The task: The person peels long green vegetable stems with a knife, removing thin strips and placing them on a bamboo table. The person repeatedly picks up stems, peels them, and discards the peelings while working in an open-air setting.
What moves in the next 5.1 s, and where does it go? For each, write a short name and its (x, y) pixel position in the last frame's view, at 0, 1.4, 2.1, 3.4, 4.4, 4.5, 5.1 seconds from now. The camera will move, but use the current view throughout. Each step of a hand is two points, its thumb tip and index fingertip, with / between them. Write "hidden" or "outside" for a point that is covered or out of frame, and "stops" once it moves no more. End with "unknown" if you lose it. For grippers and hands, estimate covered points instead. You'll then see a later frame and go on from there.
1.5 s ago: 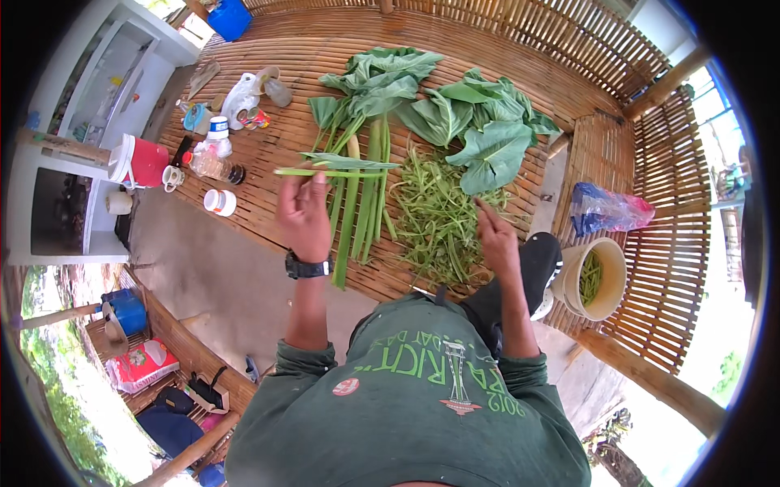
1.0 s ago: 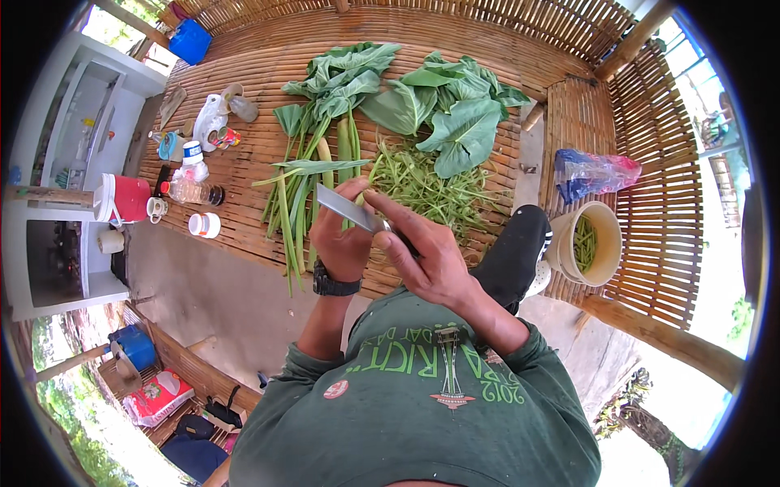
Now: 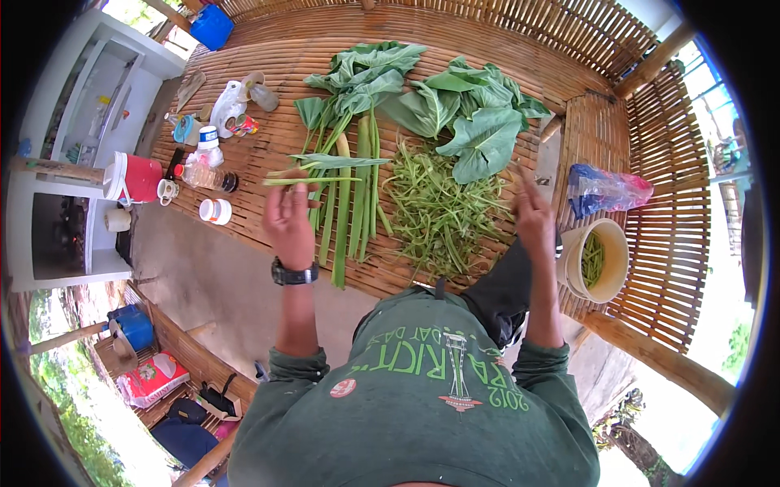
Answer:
kitchen knife with dark handle: (522, 178) (474, 186) (467, 186) (437, 199) (475, 212) (479, 211) (509, 217)
thin pale green stem: (311, 180) (387, 182) (375, 186) (415, 208) (432, 214) (432, 214) (441, 214)
left hand: (299, 185)/(297, 172) (355, 188)/(360, 174) (337, 183)/(336, 174) (408, 212)/(407, 200) (419, 224)/(417, 213) (419, 223)/(416, 212) (439, 227)/(442, 217)
right hand: (520, 184)/(516, 173) (486, 177)/(473, 198) (452, 196)/(461, 189) (436, 210)/(440, 195) (450, 215)/(447, 211) (454, 213)/(449, 210) (495, 208)/(482, 201)

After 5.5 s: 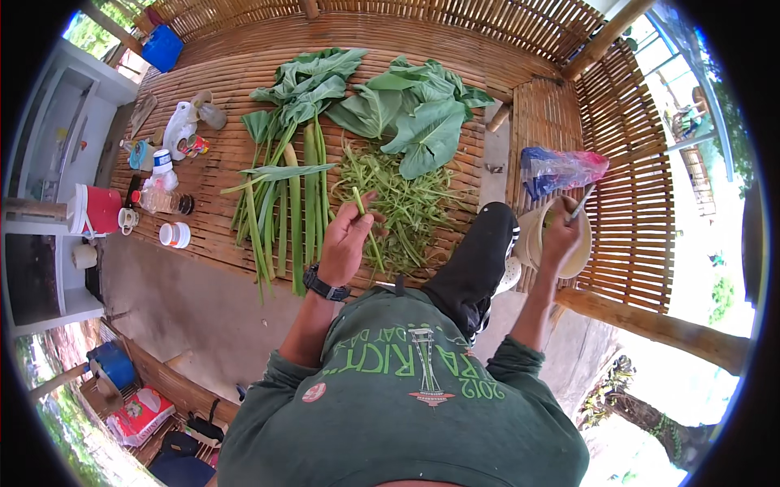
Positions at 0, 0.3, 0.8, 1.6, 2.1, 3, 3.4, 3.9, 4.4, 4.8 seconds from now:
kitchen knife with dark handle: (578, 208) (553, 216) (389, 197) (360, 209) (367, 200) (438, 185) (350, 221) (350, 208) stops
thin pale green stem: (367, 226) (367, 214) (357, 209) (355, 211) (353, 213) (301, 200) (325, 219) (325, 217) stops
left hand: (367, 216)/(373, 196) (368, 212)/(364, 196) (358, 210)/(356, 197) (346, 218)/(347, 205) (343, 218)/(344, 205) (280, 203)/(276, 197) (319, 207)/(307, 198) (326, 211)/(317, 203) (328, 211)/(319, 205) (324, 221)/(318, 210)
right hand: (556, 200)/(561, 201) (544, 209)/(550, 209) (395, 213)/(392, 193) (369, 224)/(369, 195) (377, 211)/(366, 218) (431, 196)/(436, 180) (358, 233)/(356, 193) (357, 225)/(348, 195) (360, 224)/(351, 196) (358, 219)/(342, 213)

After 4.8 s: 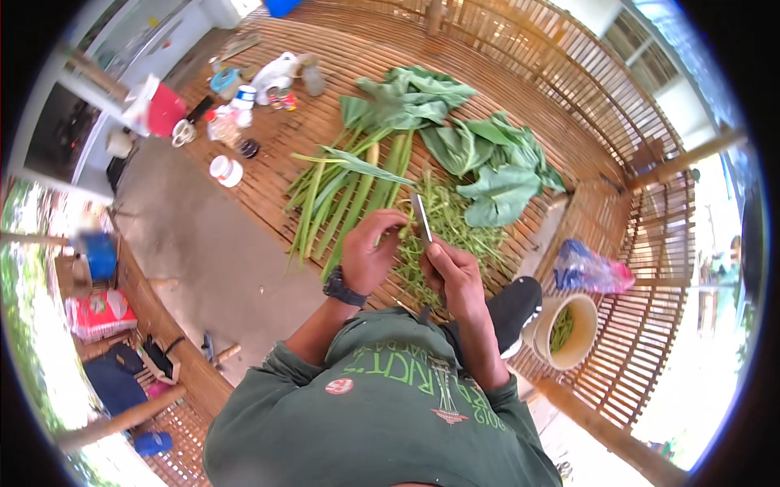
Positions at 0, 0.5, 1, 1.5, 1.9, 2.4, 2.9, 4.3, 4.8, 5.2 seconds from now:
kitchen knife with dark handle: (425, 234) (528, 242) (434, 254) (418, 258) (424, 255) (430, 247) (525, 245) (418, 231) (518, 233) (464, 227)
thin pale green stem: (406, 225) (358, 191) (380, 213) (379, 215) (390, 221) (419, 238) (347, 190) (421, 219) (371, 196) (383, 204)
left hand: (399, 231)/(401, 220) (324, 188)/(323, 183) (349, 190)/(350, 190) (354, 195)/(358, 196) (379, 205)/(376, 196) (415, 240)/(420, 228) (347, 196)/(347, 186) (402, 231)/(402, 215) (356, 199)/(359, 187) (373, 206)/(376, 193)
right hand: (434, 245)/(418, 232) (530, 246)/(514, 246) (439, 270)/(444, 238) (425, 274)/(426, 242) (430, 268)/(421, 247) (440, 255)/(422, 243) (522, 250)/(516, 243) (430, 239)/(408, 229) (526, 236)/(510, 234) (469, 245)/(468, 230)

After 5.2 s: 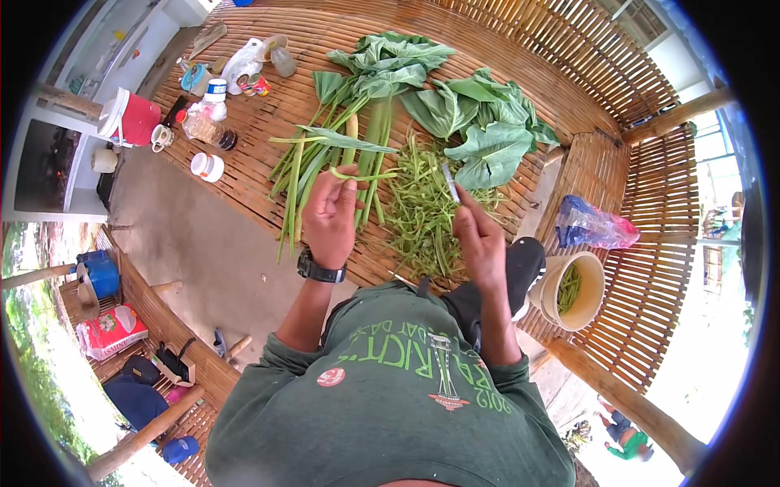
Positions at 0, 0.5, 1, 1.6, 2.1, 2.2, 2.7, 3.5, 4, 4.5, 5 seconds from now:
kitchen knife with dark handle: (453, 192) (398, 208) (406, 211) (425, 207) (494, 205) (496, 211) (461, 210) (425, 206) (470, 193) (416, 220) (638, 268)
thin pale green stem: (362, 178) (382, 213) (401, 191) (407, 192) (353, 169) (345, 163) (349, 170) (383, 199) (385, 201) (400, 215) hidden
left hand: (351, 182)/(353, 166) (372, 197)/(380, 178) (372, 202)/(384, 183) (385, 199)/(388, 186) (325, 173)/(328, 161) (316, 170)/(317, 157) (322, 172)/(321, 157) (378, 202)/(380, 189) (383, 206)/(384, 195) (403, 224)/(401, 216) (369, 212)/(366, 203)
right hand: (460, 211)/(458, 194) (401, 227)/(402, 184) (420, 213)/(394, 217) (440, 196)/(423, 218) (505, 198)/(491, 208) (502, 203)/(492, 216) (458, 220)/(464, 218) (405, 212)/(411, 209) (453, 183)/(446, 183) (414, 229)/(416, 219) (617, 257)/(620, 256)

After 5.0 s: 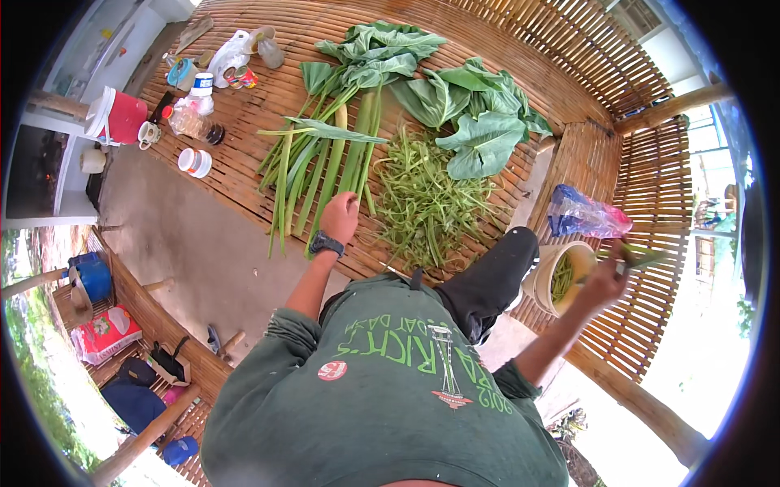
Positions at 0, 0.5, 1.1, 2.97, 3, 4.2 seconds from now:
kitchen knife with dark handle: (634, 261) (587, 258) (542, 255) (487, 212) (487, 212) hidden
long green taro stem: (370, 144) (370, 144) (380, 139) (388, 151) (387, 148) (364, 49)
large green taro leaf: (385, 63) (385, 63) (390, 63) (439, 87) (440, 86) (482, 58)
left hand: (361, 204)/(358, 194) (368, 202)/(369, 193) (371, 187)/(372, 175) (338, 183)/(341, 169) (335, 181)/(339, 166) (274, 100)/(289, 68)
right hand: (613, 249)/(615, 248) (555, 290)/(559, 293) (537, 246)/(541, 244) (478, 220)/(480, 223) (477, 221)/(480, 223) (482, 96)/(484, 102)

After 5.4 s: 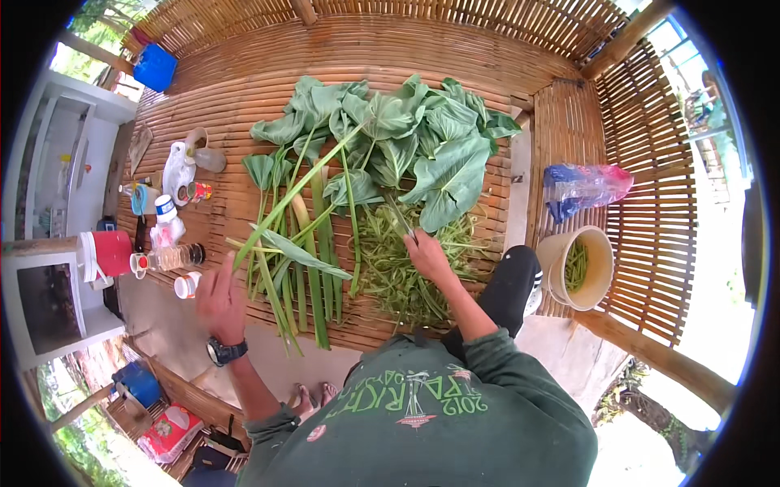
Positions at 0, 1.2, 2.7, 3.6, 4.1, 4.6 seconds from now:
kitchen knife with dark handle: (405, 223) (573, 272) (430, 315) (410, 346) (438, 288) (462, 262)
long green taro stem: (294, 191) (381, 243) (407, 306) (381, 293) (378, 299) (290, 286)
left hand: (232, 277)/(230, 254) (323, 287)/(323, 272) (401, 314)/(409, 301) (378, 303)/(383, 290) (368, 305)/(367, 291) (289, 293)/(276, 285)
right hand: (408, 234)/(414, 235) (512, 280)/(493, 266) (410, 332)/(414, 314) (416, 364)/(415, 324) (450, 298)/(434, 307) (457, 277)/(455, 256)

